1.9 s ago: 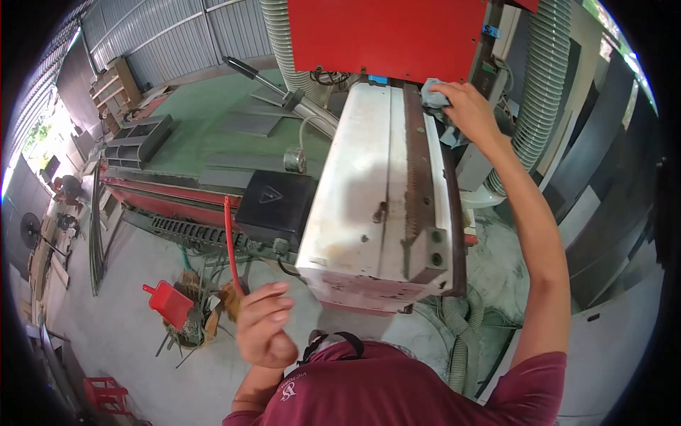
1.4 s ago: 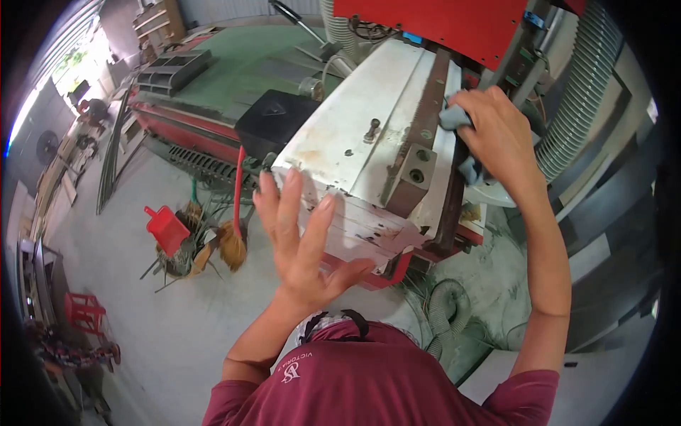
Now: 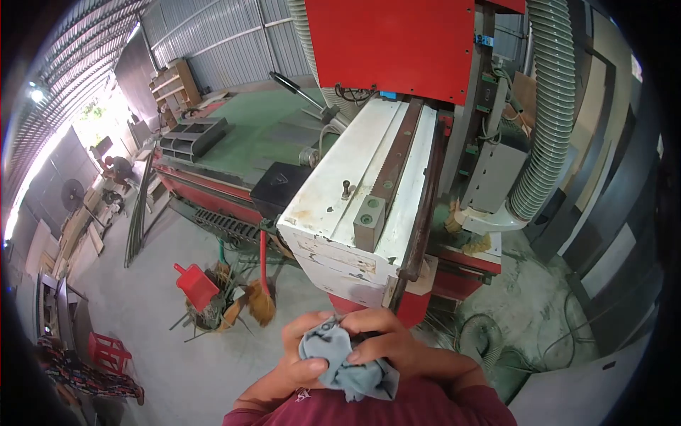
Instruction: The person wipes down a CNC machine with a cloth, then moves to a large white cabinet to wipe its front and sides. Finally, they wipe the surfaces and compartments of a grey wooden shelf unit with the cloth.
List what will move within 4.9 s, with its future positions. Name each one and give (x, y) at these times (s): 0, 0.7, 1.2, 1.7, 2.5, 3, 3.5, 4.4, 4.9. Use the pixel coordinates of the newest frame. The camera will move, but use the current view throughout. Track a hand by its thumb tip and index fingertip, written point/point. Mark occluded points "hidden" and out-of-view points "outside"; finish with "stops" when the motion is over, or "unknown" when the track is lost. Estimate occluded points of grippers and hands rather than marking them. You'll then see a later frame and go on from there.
grey-blue cloth: (346, 360) (382, 86) (383, 114) (337, 157) (318, 216) (269, 238) (333, 265) (363, 306) (414, 320)
left hand: (294, 372)/(303, 315) (367, 75)/(374, 53) (382, 117)/(388, 105) (329, 165)/(343, 148) (309, 240)/(325, 222) (281, 258)/(262, 238) (355, 294)/(344, 276) (360, 322)/(358, 306) (403, 341)/(413, 318)
right hand: (347, 372)/(342, 356) (456, 242)/(406, 215) (446, 238)/(405, 215) (439, 238)/(405, 216) (440, 238)/(410, 214) (437, 243)/(408, 213) (438, 241)/(407, 212) (434, 238)/(404, 213) (482, 276)/(460, 223)

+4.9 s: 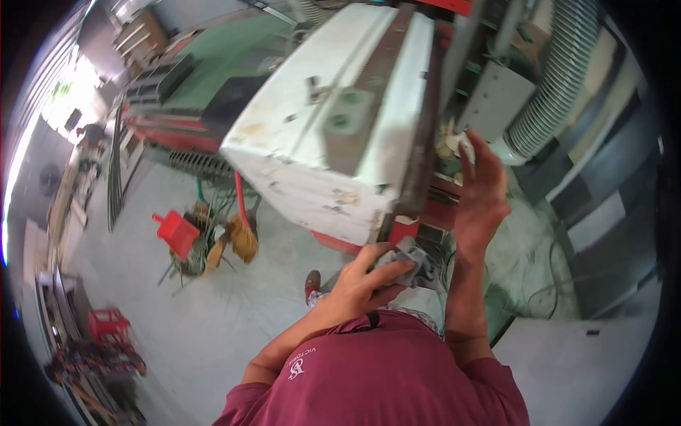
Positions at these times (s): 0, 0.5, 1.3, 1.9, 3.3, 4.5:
grey-blue cloth: (410, 265) (446, 260) (418, 204) (435, 68) (396, 202) (389, 208)
left hand: (396, 290)/(409, 264) (428, 278)/(456, 264) (389, 233)/(321, 184) (318, 221)/(313, 213) (364, 214)/(310, 197) (371, 220)/(328, 194)
right hand: (506, 220)/(473, 144) (474, 263)/(432, 234) (391, 219)/(406, 177) (423, 77)/(435, 58) (392, 223)/(394, 194) (393, 232)/(387, 224)

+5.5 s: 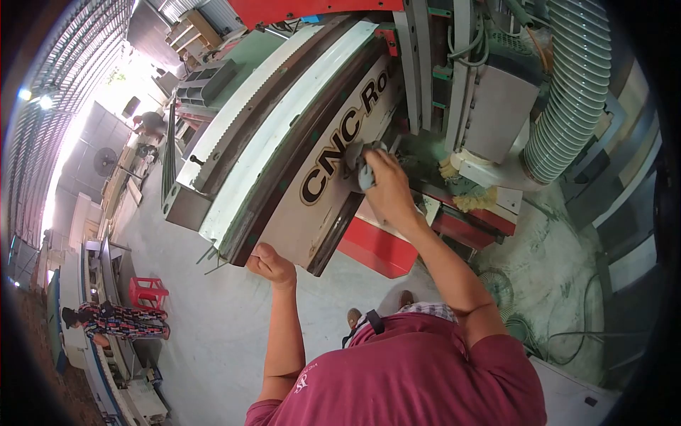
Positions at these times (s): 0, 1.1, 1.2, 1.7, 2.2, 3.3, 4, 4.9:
grey-blue cloth: (364, 165) (366, 106) (356, 120) (355, 168) (331, 169) (343, 194) stops
left hand: (262, 244)/(231, 228) (260, 243)/(232, 228) (260, 243)/(232, 227) (260, 244)/(229, 229) (257, 245)/(232, 231) (258, 244)/(231, 231) (259, 245)/(231, 231) (330, 336)/(327, 299)
right hand: (370, 172)/(370, 146) (351, 120)/(368, 96) (347, 129)/(361, 103) (358, 181)/(363, 153) (327, 183)/(329, 146) (339, 206)/(348, 175) stops

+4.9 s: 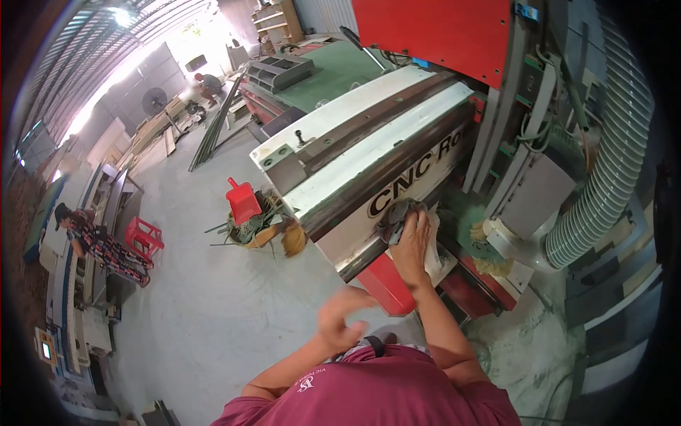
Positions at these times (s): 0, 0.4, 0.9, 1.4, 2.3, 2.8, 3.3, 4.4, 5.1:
grey-blue cloth: (397, 220) (396, 222) (399, 221) (379, 238) (361, 237) (346, 266) (362, 268) (304, 251) (277, 216)
left hand: (364, 329)/(369, 297) (423, 361)/(425, 369) (381, 343)/(390, 322) (318, 242)/(325, 245) (315, 236)/(322, 248) (313, 235)/(322, 247) (359, 308)/(343, 276) (313, 256)/(293, 243) (277, 219)/(266, 204)
right hand: (387, 230)/(406, 208) (388, 231)/(407, 212) (397, 226)/(411, 206) (380, 238)/(389, 218) (347, 247)/(355, 224) (338, 270)/(347, 254) (360, 271)/(361, 254) (343, 224)/(346, 186) (350, 219)/(350, 192)

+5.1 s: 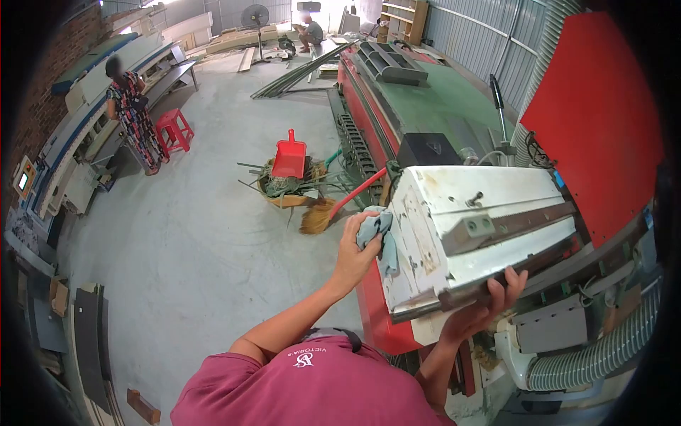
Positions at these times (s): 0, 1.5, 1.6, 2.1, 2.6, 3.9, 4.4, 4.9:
grey-blue cloth: (378, 234) (383, 186) (381, 194) (370, 245) (372, 268) (376, 253) (369, 226) (370, 226)
left hand: (376, 237)/(373, 215) (367, 215)/(383, 172) (367, 224)/(382, 182) (359, 269)/(371, 237) (359, 284)/(379, 261) (246, 243)/(245, 241) (242, 246)/(243, 249) (244, 248)/(243, 250)
right hand: (485, 309)/(489, 280) (410, 217)/(462, 218) (409, 223)/(460, 224) (422, 262)/(468, 264) (432, 350)/(474, 343) (369, 252)/(380, 247) (357, 226)/(366, 217) (352, 247)/(361, 221)

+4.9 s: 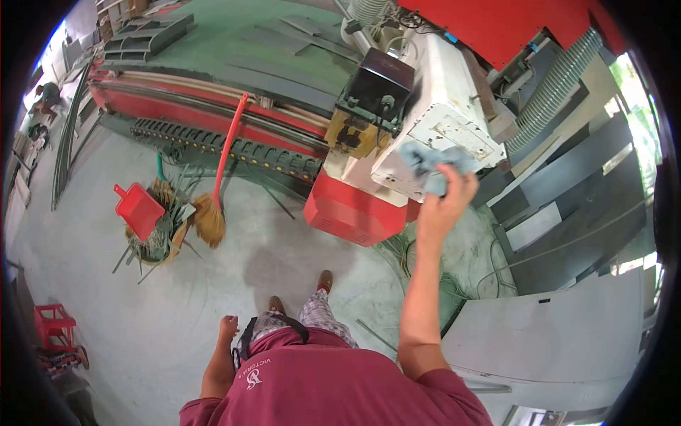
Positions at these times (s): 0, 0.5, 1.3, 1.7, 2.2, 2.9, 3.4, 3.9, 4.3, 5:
grey-blue cloth: (436, 165) (470, 146) (416, 182) (439, 170) (350, 191) (466, 75) (452, 34) (469, 58) (485, 20) hidden
left hand: (236, 315)/(236, 318) (242, 306)/(243, 309) (245, 309)/(245, 309) (241, 302)/(240, 302) (347, 239)/(344, 175) (452, 75)/(469, 58) (443, 35)/(451, 27) (460, 59)/(469, 51) (481, 18)/(483, 13) unknown
right hand: (430, 190)/(435, 168) (452, 163)/(459, 151) (418, 196)/(426, 183) (427, 185)/(442, 173) (366, 187)/(374, 168) (470, 125)/(465, 115) (441, 116)/(440, 107) (438, 118)/(436, 111) (444, 122)/(441, 118) (434, 119)/(437, 117)

